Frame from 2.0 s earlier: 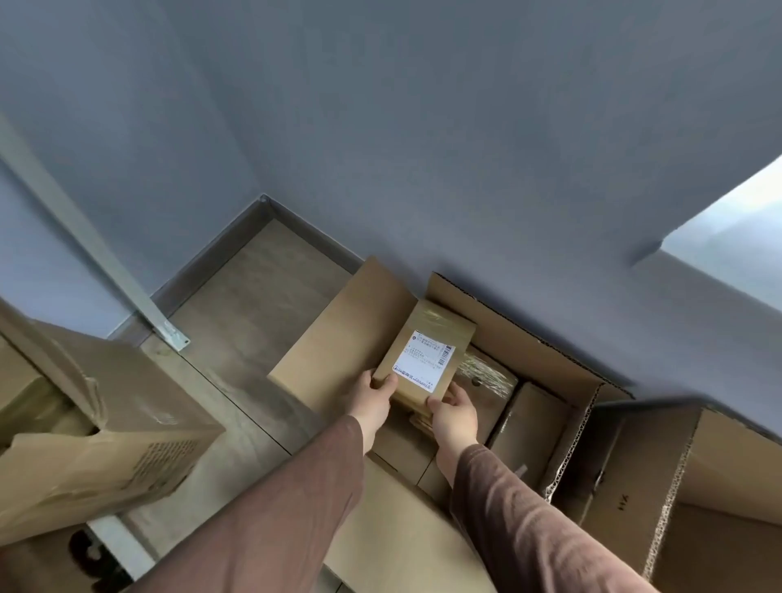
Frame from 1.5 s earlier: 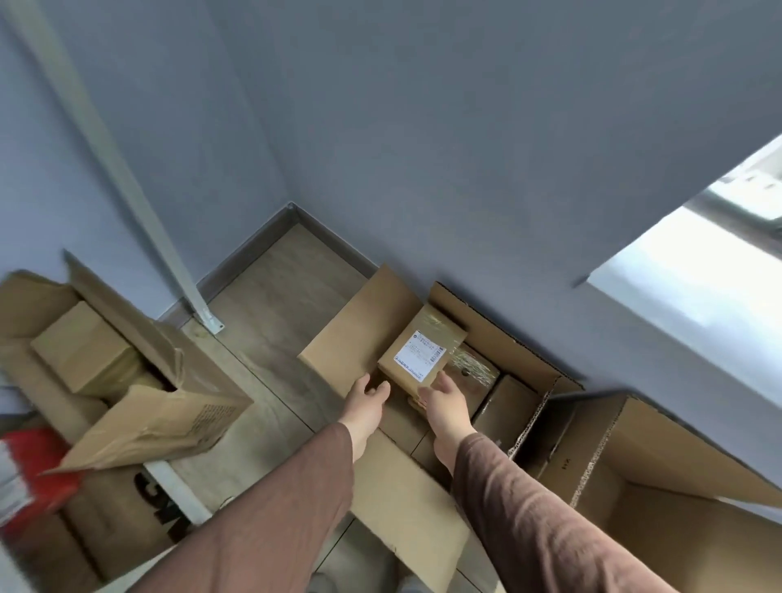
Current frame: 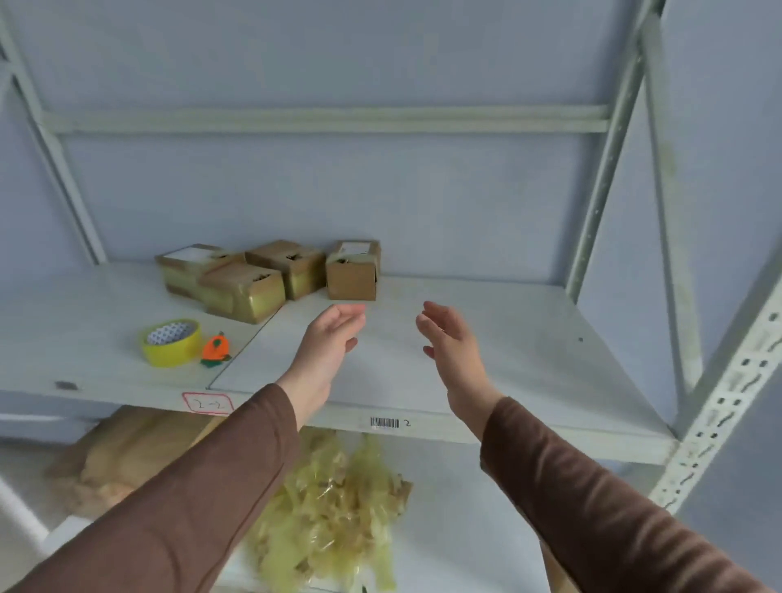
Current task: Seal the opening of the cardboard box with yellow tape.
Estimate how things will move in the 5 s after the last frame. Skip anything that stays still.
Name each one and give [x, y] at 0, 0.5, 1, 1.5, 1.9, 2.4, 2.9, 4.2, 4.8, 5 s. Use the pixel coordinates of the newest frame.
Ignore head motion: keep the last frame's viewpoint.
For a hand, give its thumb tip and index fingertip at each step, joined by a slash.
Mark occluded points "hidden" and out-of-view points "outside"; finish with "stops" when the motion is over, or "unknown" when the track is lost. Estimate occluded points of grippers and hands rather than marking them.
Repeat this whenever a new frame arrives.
labeled cardboard box with torn corner: [353, 269] [353, 269] [354, 268] [348, 296] [342, 303] [329, 302] stops
yellow tape roll: [171, 341] [171, 341] [171, 341] [171, 341] [171, 341] [171, 341] [171, 335] [286, 333] [313, 305] [320, 313]
small orange carrot-shaped cutter: [215, 350] [215, 350] [215, 350] [215, 350] [215, 350] [215, 346] [214, 343] [348, 310] [347, 316] [361, 321]
left hand: [361, 317]/[368, 312] [330, 260]/[316, 254] [341, 260]/[336, 254] [306, 270]/[302, 258] [308, 289]/[304, 275] [251, 293]/[253, 275] [195, 343]/[210, 322] [307, 303]/[303, 306] [347, 256]/[345, 262] [365, 238]/[365, 243]
right hand: [419, 318]/[420, 305] [375, 264]/[384, 262] [364, 256]/[369, 260] [385, 285]/[384, 277] [378, 282]/[387, 294] [289, 279]/[289, 265] [208, 341]/[231, 304] [326, 296]/[328, 283] [321, 304]/[313, 282] [335, 297]/[335, 290]

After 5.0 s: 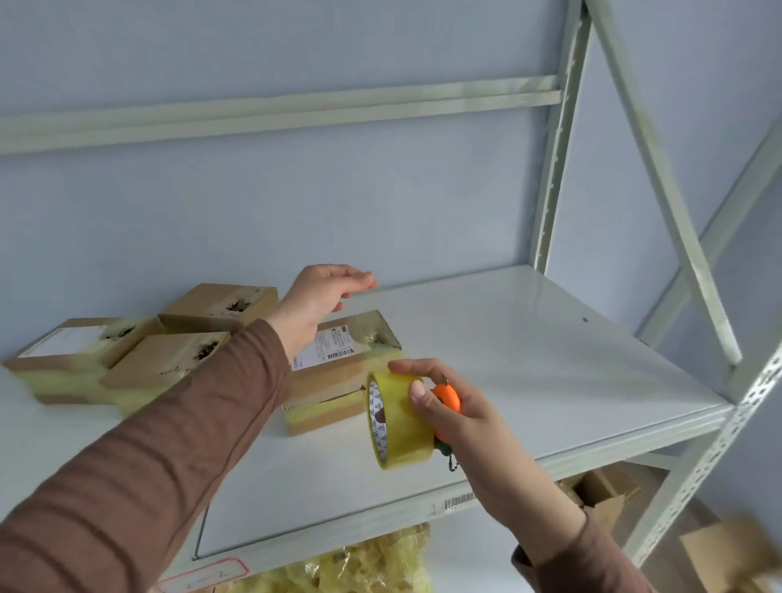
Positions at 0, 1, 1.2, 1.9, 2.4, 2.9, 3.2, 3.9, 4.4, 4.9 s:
yellow tape roll: [400, 419] [424, 433] [424, 433] [424, 427] [420, 425] [395, 343] [374, 316] [407, 407] [407, 365] [378, 327]
small orange carrot-shaped cutter: [446, 405] [443, 399] [443, 399] [448, 398] [449, 393] [440, 337] [422, 337] [442, 391] [442, 344] [413, 360]
left hand: [372, 273]/[373, 280] [363, 307]/[354, 325] [358, 291]/[357, 281] [380, 373]/[390, 326] [377, 381]/[390, 326] [358, 326]/[361, 299] [359, 342]/[360, 308] [348, 360]/[356, 307] [339, 331]/[358, 302] [360, 369]/[370, 327]
right hand: [409, 387]/[391, 369] [400, 404]/[399, 385] [402, 403]/[399, 385] [405, 399]/[402, 380] [404, 393]/[403, 376] [403, 333]/[400, 299] [395, 328]/[388, 332] [412, 386]/[431, 409] [409, 326]/[423, 358] [382, 361]/[375, 356]

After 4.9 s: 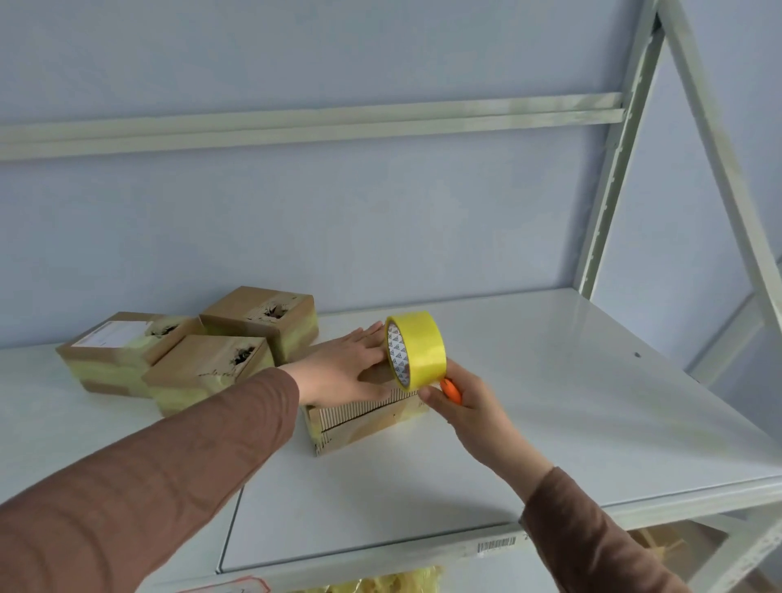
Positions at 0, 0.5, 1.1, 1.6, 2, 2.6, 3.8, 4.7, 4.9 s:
labeled cardboard box with torn corner: [362, 397] [363, 368] [368, 363] stops
yellow tape roll: [415, 351] [417, 447] [411, 451] [411, 447] [407, 456] [397, 455] [388, 442] [430, 457] [431, 459]
small orange carrot-shaped cutter: [451, 390] [449, 454] [477, 429] [461, 362] [438, 368] [448, 384] [459, 355] [451, 418] [453, 423]
left hand: [392, 391]/[404, 346] [379, 368]/[412, 340] [407, 397]/[419, 407] [408, 396]/[414, 406] [401, 401]/[416, 413] [400, 398]/[415, 410] [392, 379]/[402, 384] [409, 304]/[404, 311] [390, 307]/[378, 325]
right hand: [417, 388]/[410, 381] [414, 445]/[441, 469] [444, 411]/[453, 421] [439, 366]/[446, 355] [426, 370]/[436, 363] [444, 381]/[450, 370] [435, 346]/[444, 354] [420, 406]/[414, 411] [421, 410]/[414, 413]

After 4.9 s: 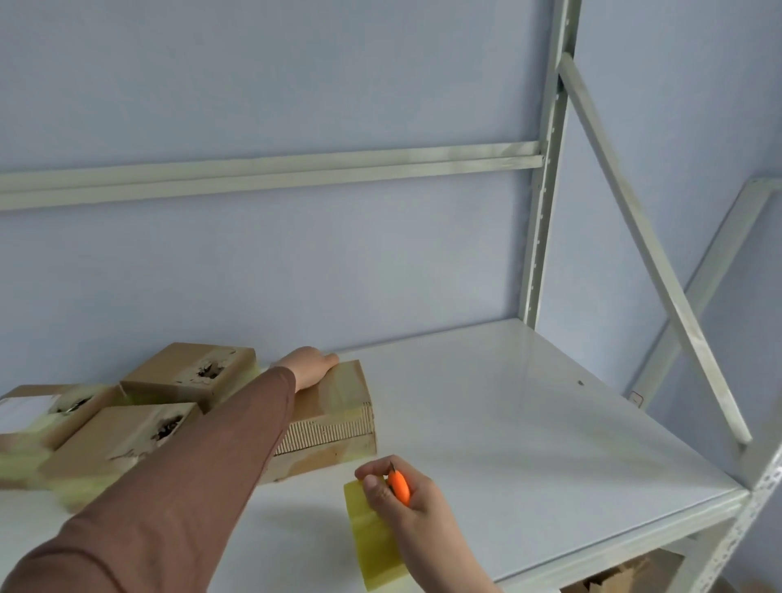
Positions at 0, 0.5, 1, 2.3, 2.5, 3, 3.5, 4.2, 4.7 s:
labeled cardboard box with torn corner: [319, 419] [319, 419] [313, 420] [324, 436] [328, 434] [322, 434] [326, 435] [326, 429] [322, 419]
yellow tape roll: [378, 533] [379, 529] [385, 531] [400, 470] [425, 539] [393, 444] [384, 414] [406, 517] [398, 524]
small orange carrot-shaped cutter: [400, 487] [401, 485] [414, 499] [440, 454] [455, 492] [432, 426] [423, 445] [441, 499] [438, 528]
left hand: [337, 355]/[326, 375] [357, 345]/[332, 377] [319, 453]/[325, 369] [351, 439]/[364, 370] [355, 435]/[371, 374] [348, 408]/[367, 366] [354, 432]/[366, 400] [353, 430]/[369, 376] [349, 451]/[342, 446]
right hand: [365, 475]/[358, 481] [367, 473]/[358, 481] [380, 490]/[366, 463] [401, 452]/[431, 478] [410, 491]/[439, 514] [406, 414]/[407, 438] [390, 433]/[387, 447] [406, 493]/[430, 520] [404, 522]/[423, 550]

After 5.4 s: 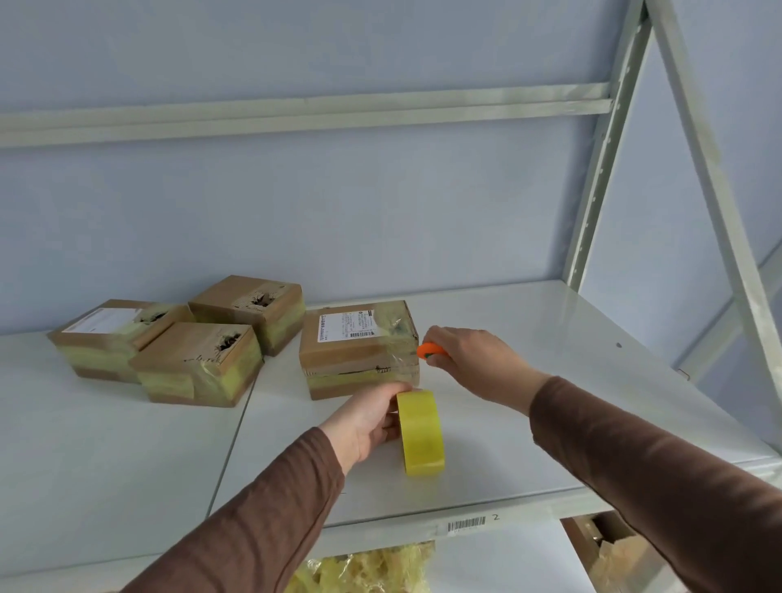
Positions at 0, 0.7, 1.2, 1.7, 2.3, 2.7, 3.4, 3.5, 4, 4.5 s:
labeled cardboard box with torn corner: [359, 350] [359, 350] [359, 350] [359, 350] [359, 350] [359, 350] [356, 349] [355, 349] [353, 350] [379, 382]
yellow tape roll: [419, 433] [397, 442] [285, 472] [189, 488] [179, 469] [179, 458] stops
small orange carrot-shaped cutter: [431, 351] [419, 344] [333, 385] [259, 404] [250, 432] stops
left hand: [414, 388]/[423, 394] [404, 399]/[416, 414] [335, 406]/[332, 432] [259, 424]/[247, 451] [261, 439]/[241, 354] [354, 350]/[352, 323] [386, 370]/[374, 335] [386, 373]/[375, 335] [383, 371]/[378, 331] [343, 327]/[318, 299]
right hand: [427, 351]/[428, 345] [407, 346]/[408, 336] [304, 401]/[330, 370] [247, 403]/[258, 407] [265, 411]/[271, 389] [407, 330]/[409, 326] [401, 373]/[411, 336] [402, 372]/[412, 336] [398, 363]/[398, 329] [425, 326]/[431, 308]

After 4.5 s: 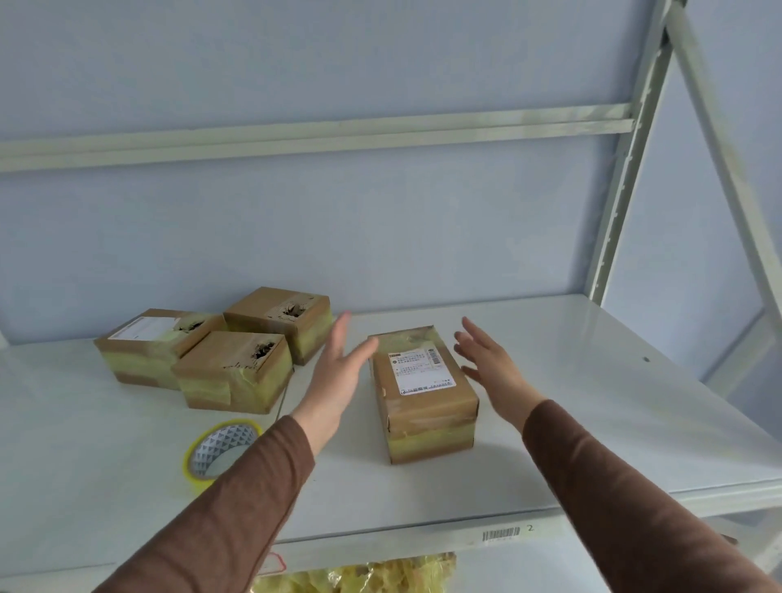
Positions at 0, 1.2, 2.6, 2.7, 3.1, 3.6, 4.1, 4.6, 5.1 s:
labeled cardboard box with torn corner: [423, 393] [423, 393] [423, 393] [423, 393] [423, 393] [423, 393] [423, 393] [412, 379] [460, 390]
yellow tape roll: [225, 456] [225, 456] [342, 458] [360, 466] [423, 439] [485, 471] [472, 426] [479, 372] [540, 373]
small orange carrot-shaped cutter: [291, 433] [291, 433] [398, 483] [426, 484] [479, 425] [533, 436] [542, 402] [514, 394] [575, 389]
left hand: [379, 336]/[353, 310] [282, 406]/[284, 369] [372, 384]/[370, 385] [380, 385]/[384, 388] [426, 340]/[427, 369] [410, 290]/[414, 303] [364, 272]/[376, 277] [350, 304]/[372, 295] [448, 273]/[474, 277]
right hand: [456, 337]/[460, 320] [312, 397]/[326, 352] [363, 472]/[364, 396] [387, 471]/[390, 395] [437, 408]/[420, 375] [488, 425]/[467, 404] [503, 391]/[483, 371] [504, 356]/[495, 345] [556, 347]/[550, 341]

